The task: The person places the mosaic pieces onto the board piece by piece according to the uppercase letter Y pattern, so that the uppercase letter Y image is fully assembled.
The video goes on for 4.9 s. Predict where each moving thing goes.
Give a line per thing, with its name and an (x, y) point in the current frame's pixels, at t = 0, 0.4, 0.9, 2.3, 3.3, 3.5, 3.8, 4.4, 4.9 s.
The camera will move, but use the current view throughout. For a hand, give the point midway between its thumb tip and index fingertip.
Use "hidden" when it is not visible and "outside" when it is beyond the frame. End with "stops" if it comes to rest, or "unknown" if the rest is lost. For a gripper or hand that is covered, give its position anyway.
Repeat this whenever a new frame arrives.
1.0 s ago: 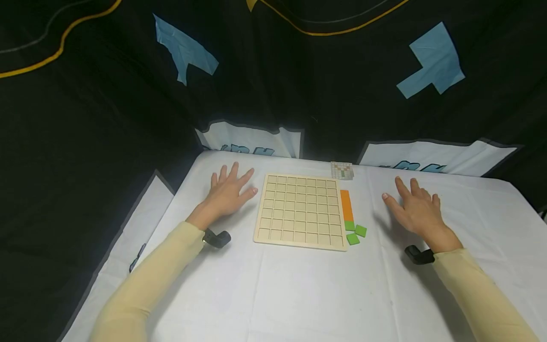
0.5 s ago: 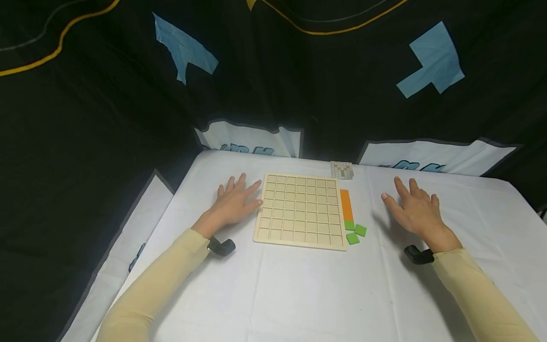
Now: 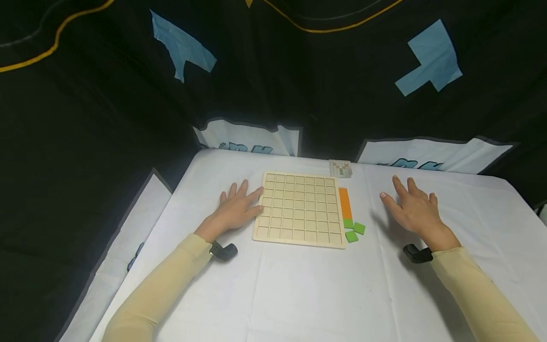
right hand: (381, 185) (379, 185) (377, 187) (366, 195) (353, 219) (353, 224) (352, 229) stops

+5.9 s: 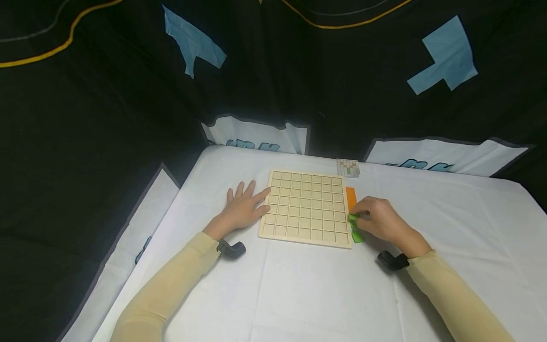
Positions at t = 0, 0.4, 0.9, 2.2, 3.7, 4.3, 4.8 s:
green square mosaic tile: (353, 218) (342, 215) (325, 214) (303, 220) stops
right hand: (347, 217) (336, 215) (320, 213) (297, 219) stops

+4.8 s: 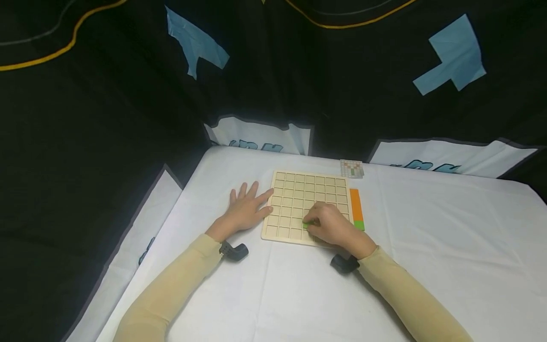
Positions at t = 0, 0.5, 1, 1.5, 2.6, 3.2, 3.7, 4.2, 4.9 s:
right hand: (300, 223) (300, 224) (299, 223) (317, 207) (367, 219) (362, 226) (356, 234) (355, 237) (353, 240)

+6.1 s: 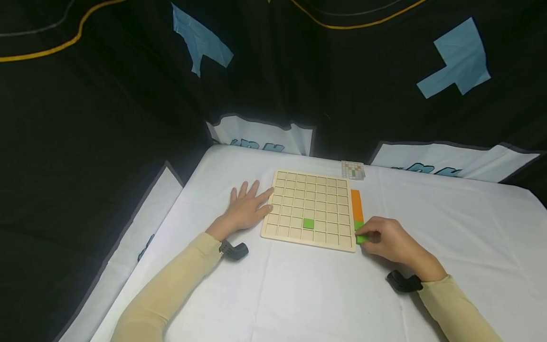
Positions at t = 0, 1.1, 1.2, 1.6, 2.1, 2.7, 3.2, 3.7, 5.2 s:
green square mosaic tile: (362, 238) (349, 223) (346, 221) (333, 217) (317, 212) (309, 211) stops
right hand: (353, 239) (340, 223) (337, 221) (325, 215) (311, 210) (301, 210) stops

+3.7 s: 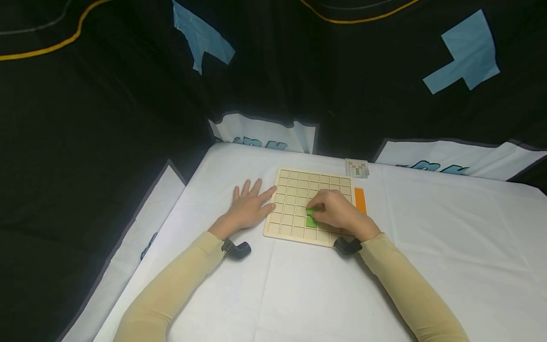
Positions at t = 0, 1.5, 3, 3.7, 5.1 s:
right hand: (304, 210) (303, 211) (349, 217) (354, 223) (352, 225)

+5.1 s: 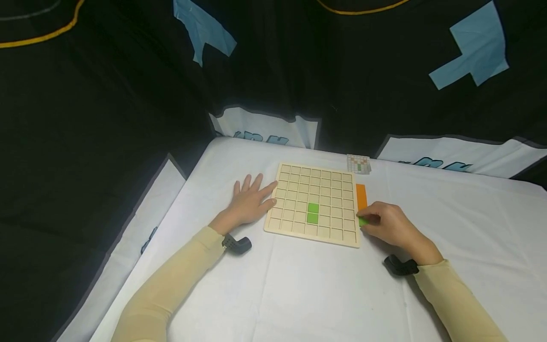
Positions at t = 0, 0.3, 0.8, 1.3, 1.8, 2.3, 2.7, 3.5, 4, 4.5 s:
green square mosaic tile: (362, 222) (363, 224) (364, 225) (364, 225) (364, 224) (363, 221) (358, 216) (330, 205) (321, 201) (314, 199)
right hand: (353, 221) (354, 223) (354, 225) (354, 225) (355, 224) (353, 221) (348, 216) (323, 204) (313, 200) (306, 197)

